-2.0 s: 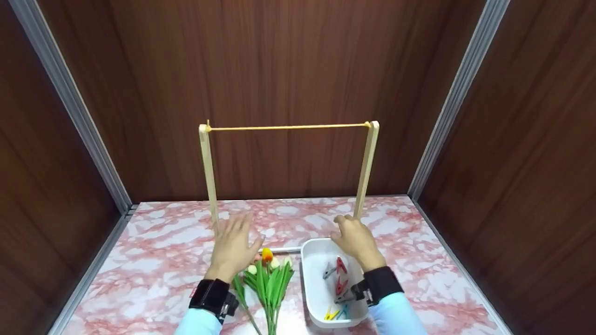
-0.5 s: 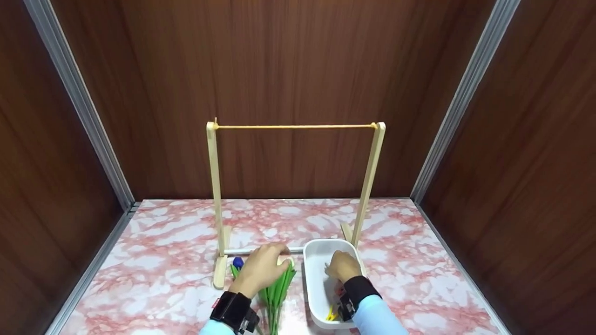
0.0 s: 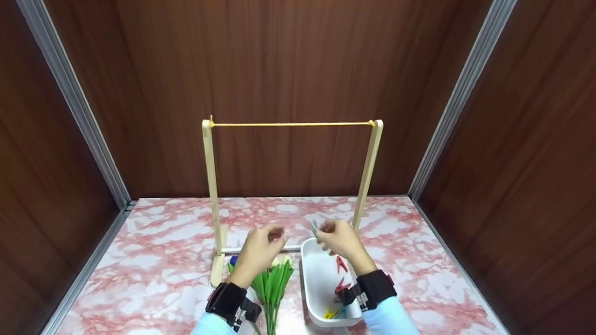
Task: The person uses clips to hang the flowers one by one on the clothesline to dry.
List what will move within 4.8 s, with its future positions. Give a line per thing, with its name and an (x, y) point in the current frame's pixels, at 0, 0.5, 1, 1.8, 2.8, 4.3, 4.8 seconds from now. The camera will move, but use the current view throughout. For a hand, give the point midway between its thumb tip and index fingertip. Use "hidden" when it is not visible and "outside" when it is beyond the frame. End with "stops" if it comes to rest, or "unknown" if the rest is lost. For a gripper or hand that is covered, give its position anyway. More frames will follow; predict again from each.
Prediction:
gray clothespin: (315, 228) (295, 214) (286, 214) (283, 211) (266, 216) (240, 128) (225, 112)
white tulip: hidden hidden hidden hidden hidden (271, 227) (267, 199)
left hand: (290, 230) (296, 210) (296, 206) (292, 203) (276, 197) (247, 117) (228, 93)
right hand: (321, 230) (299, 219) (291, 220) (292, 220) (279, 312) (269, 206) (255, 174)

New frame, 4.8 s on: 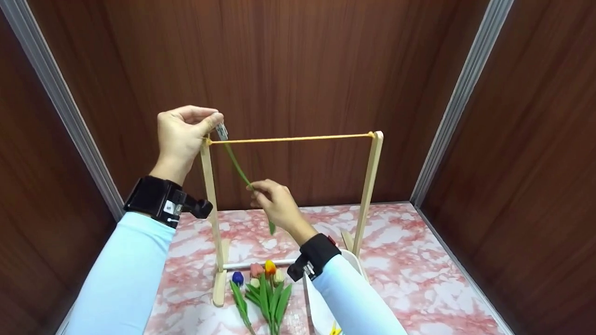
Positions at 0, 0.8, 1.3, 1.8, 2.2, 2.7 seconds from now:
gray clothespin: (222, 131) (222, 140) (223, 143) (219, 141) (218, 144) hidden
white tulip: (268, 214) (236, 210) (234, 209) (229, 206) (229, 208) (228, 199)
left hand: (224, 111) (226, 121) (226, 123) (222, 123) (220, 125) unknown
right hand: (255, 190) (233, 181) (230, 179) stops

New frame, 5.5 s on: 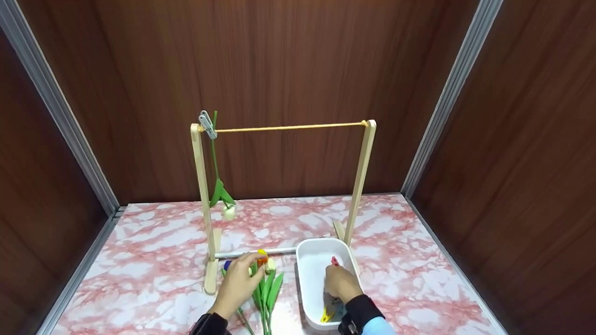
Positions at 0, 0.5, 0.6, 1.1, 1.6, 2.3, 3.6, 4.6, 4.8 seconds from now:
red clothespin: hidden hidden hidden hidden (292, 238) (277, 236) (261, 238) (257, 241) (256, 236)
blue tulip: (227, 269) (227, 269) (227, 269) (227, 269) (227, 269) (227, 269) (227, 269) (219, 296) (220, 285)
left hand: (271, 259) (270, 265) (271, 265) (275, 258) (286, 238) (287, 234) (268, 223) (264, 224) (262, 221)

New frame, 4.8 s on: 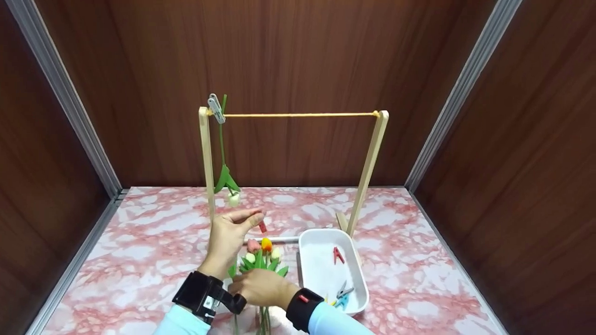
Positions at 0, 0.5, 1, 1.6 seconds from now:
red clothespin: (262, 224) (262, 212) (266, 135) (242, 96)
blue tulip: (233, 273) (242, 249) (263, 215) (260, 189)
left hand: (268, 209) (268, 195) (276, 121) (251, 78)
right hand: (242, 295) (244, 257) (266, 198) (258, 159)

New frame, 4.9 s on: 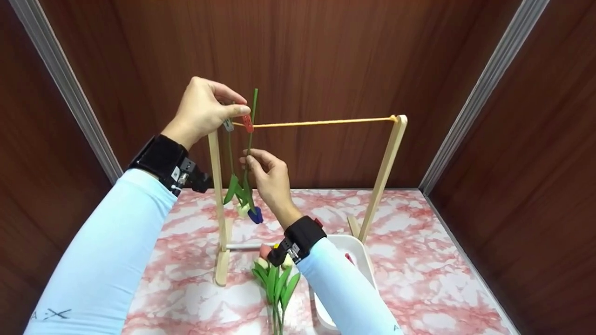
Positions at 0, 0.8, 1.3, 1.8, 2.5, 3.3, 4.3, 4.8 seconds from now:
blue tulip: hidden (248, 191) (252, 194) (251, 196) (259, 212) stops

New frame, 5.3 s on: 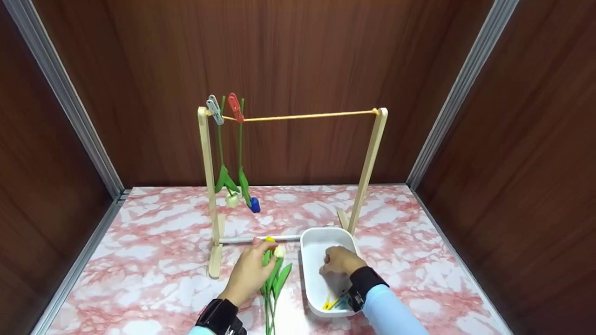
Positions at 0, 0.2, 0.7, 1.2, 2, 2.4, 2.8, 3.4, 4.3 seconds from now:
red clothespin: (330, 258) (328, 259) (325, 258) (327, 257) (323, 248) (319, 223) (314, 183) (285, 117) (284, 110)
orange tulip: (269, 261) (269, 261) (269, 261) (269, 266) (282, 266) (281, 233) (273, 204) (266, 184) (271, 185)
left hand: (281, 247) (272, 249) (265, 291) (275, 310) (287, 255) (289, 208) (279, 162) (271, 141) (277, 141)
right hand: (331, 266) (336, 260) (335, 258) (331, 256) (327, 246) (324, 220) (322, 179) (298, 115) (296, 106)

